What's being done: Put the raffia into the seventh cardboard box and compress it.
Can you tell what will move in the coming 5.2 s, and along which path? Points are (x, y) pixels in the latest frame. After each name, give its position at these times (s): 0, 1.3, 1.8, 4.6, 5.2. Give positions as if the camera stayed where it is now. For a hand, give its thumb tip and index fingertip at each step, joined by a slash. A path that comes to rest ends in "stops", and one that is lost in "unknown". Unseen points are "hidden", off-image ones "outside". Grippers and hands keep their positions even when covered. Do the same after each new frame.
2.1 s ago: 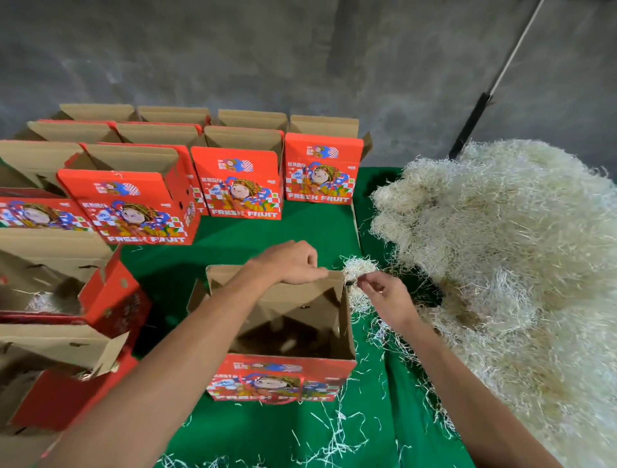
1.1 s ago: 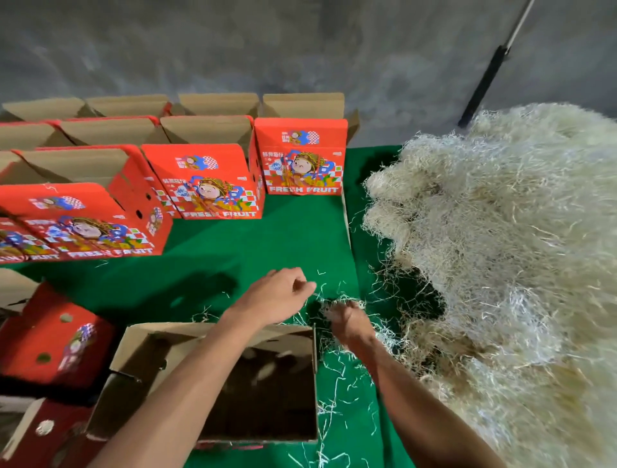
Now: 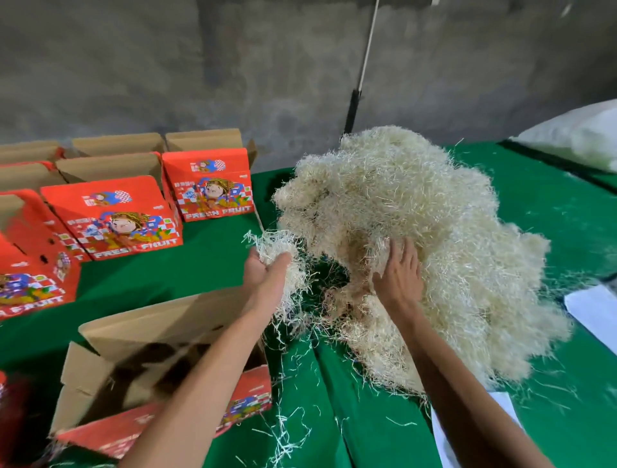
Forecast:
bunch of white raffia: (281, 268) (283, 240) (281, 215) (103, 288) (126, 324)
left hand: (286, 253)/(250, 248) (279, 211)/(248, 223) (259, 168)/(274, 183) (105, 313)/(145, 308) (146, 356)/(156, 347)
right hand: (383, 274)/(397, 237) (287, 269)/(319, 235) (318, 273)/(320, 261) outside/(71, 248) (98, 318)/(142, 281)

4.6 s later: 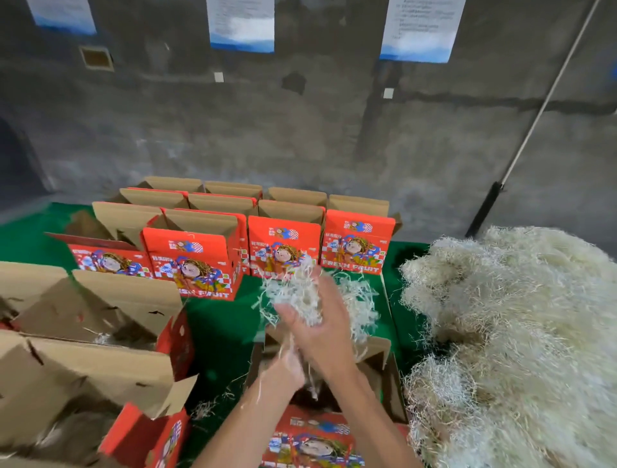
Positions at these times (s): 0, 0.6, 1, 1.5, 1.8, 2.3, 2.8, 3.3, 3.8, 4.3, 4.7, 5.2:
bunch of white raffia: (318, 301) (318, 334) (314, 350) (322, 353) (320, 356) (324, 364) (324, 362) (326, 345) (331, 344) (326, 355) (344, 357) (339, 341)
left hand: (297, 319)/(314, 326) (311, 367)/(312, 363) (318, 359)/(310, 358) (300, 344)/(314, 351) (301, 337)/(304, 348) (311, 319)/(295, 326) (293, 316)/(281, 332) (252, 306)/(266, 302) (315, 326)/(312, 319) (276, 304)/(280, 322) (305, 304)/(322, 327) (313, 318)/(319, 327)
right hand: (277, 305)/(312, 267) (314, 322)/(332, 305) (310, 383)/(316, 362) (316, 367)/(327, 365) (345, 338)/(339, 349) (348, 323)/(346, 352) (362, 318)/(357, 351) (411, 317)/(402, 318) (347, 324)/(365, 314) (387, 314)/(382, 351) (393, 305)/(364, 312) (373, 324)/(365, 321)

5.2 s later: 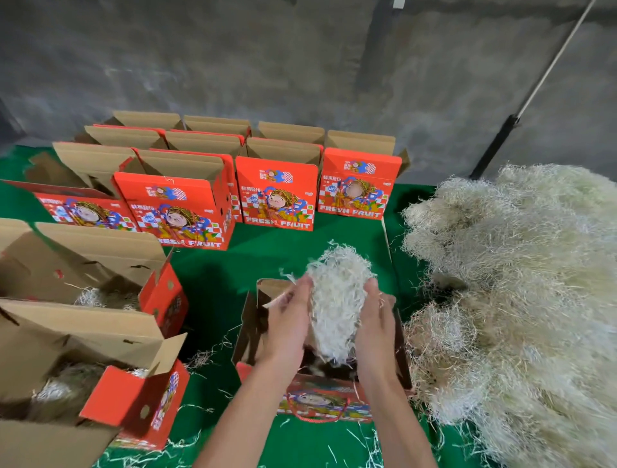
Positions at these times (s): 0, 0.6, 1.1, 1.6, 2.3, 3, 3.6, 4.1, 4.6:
bunch of white raffia: (337, 299) (330, 292) (325, 309) (324, 309) (337, 301) (325, 309) (320, 303) (300, 292) (322, 284)
left hand: (308, 275)/(315, 284) (309, 272)/(300, 280) (247, 259)/(257, 276) (291, 271)/(288, 277) (262, 263)/(275, 272) (256, 249)/(245, 267) (331, 291)/(295, 277) (266, 257)/(273, 262) (303, 287)/(282, 292)
right hand: (377, 282)/(367, 276) (354, 276)/(350, 281) (422, 271)/(403, 307) (365, 304)/(368, 278) (404, 281)/(386, 271) (414, 261)/(406, 295) (357, 272)/(353, 285) (374, 290)/(365, 295) (345, 291)/(341, 289)

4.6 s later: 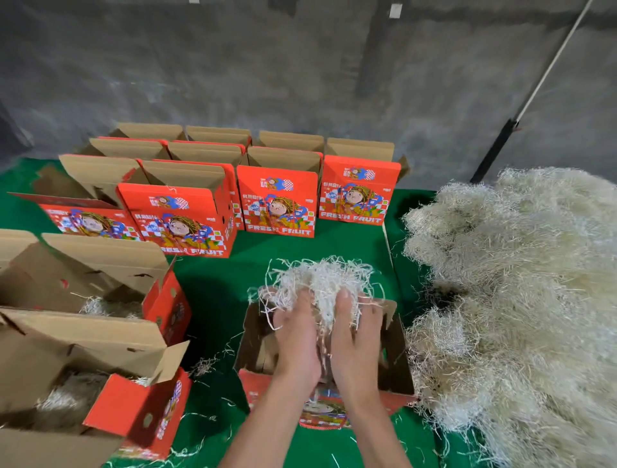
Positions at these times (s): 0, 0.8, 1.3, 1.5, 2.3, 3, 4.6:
bunch of white raffia: (322, 290) (334, 320) (320, 313) (325, 319) (339, 323) (324, 328) (322, 368)
left hand: (303, 293)/(283, 298) (322, 268)/(301, 278) (253, 268)/(262, 276) (266, 264)/(267, 269) (320, 254)/(333, 275) (294, 258)/(286, 279) (319, 356)/(316, 355)
right hand: (345, 296)/(341, 294) (380, 285)/(370, 322) (395, 308)/(384, 289) (398, 279)/(380, 295) (363, 248)/(360, 286) (354, 267)/(385, 307) (324, 346)/(327, 353)

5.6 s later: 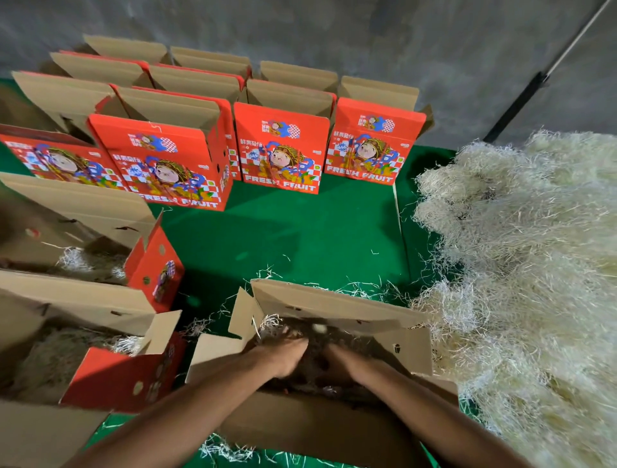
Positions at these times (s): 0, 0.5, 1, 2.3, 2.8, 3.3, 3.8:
bunch of white raffia: (313, 359) (312, 353) (315, 356) (303, 343) (312, 348) (315, 346) (307, 349)
left hand: (285, 345)/(305, 333) (270, 364)/(270, 352) (313, 345)/(322, 344) (312, 329)/(299, 320) (319, 338)/(296, 319) (292, 328)/(278, 322) (313, 337)/(298, 330)
right hand: (320, 372)/(321, 361) (359, 346)/(348, 330) (332, 341)/(328, 333) (330, 323)/(344, 329) (330, 321)/(339, 322) (350, 329)/(351, 336) (321, 326)/(321, 330)

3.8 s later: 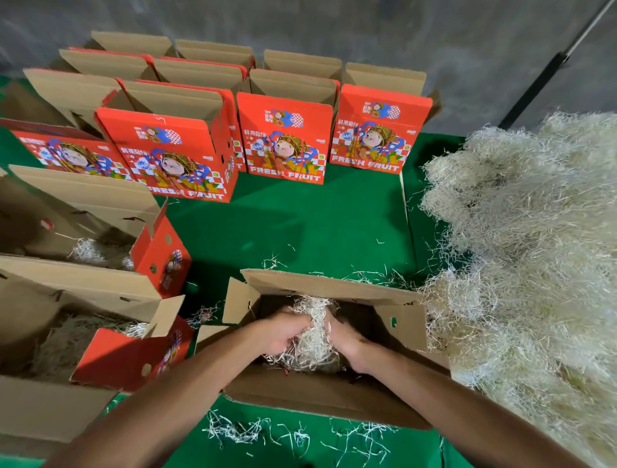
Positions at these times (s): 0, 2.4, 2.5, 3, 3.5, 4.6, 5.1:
bunch of white raffia: (310, 336) (317, 327) (318, 324) (315, 327) (322, 328) (318, 331) (318, 331)
left hand: (316, 324)/(302, 318) (291, 344)/(283, 329) (287, 338)/(281, 323) (299, 329)/(307, 314) (302, 323)/(300, 318) (276, 330)/(286, 312) (291, 320)/(306, 312)
right hand: (324, 313)/(325, 318) (343, 351)/(349, 336) (335, 346)/(358, 334) (323, 321)/(317, 307) (342, 323)/(343, 315) (355, 332)/(355, 324) (319, 333)/(321, 330)

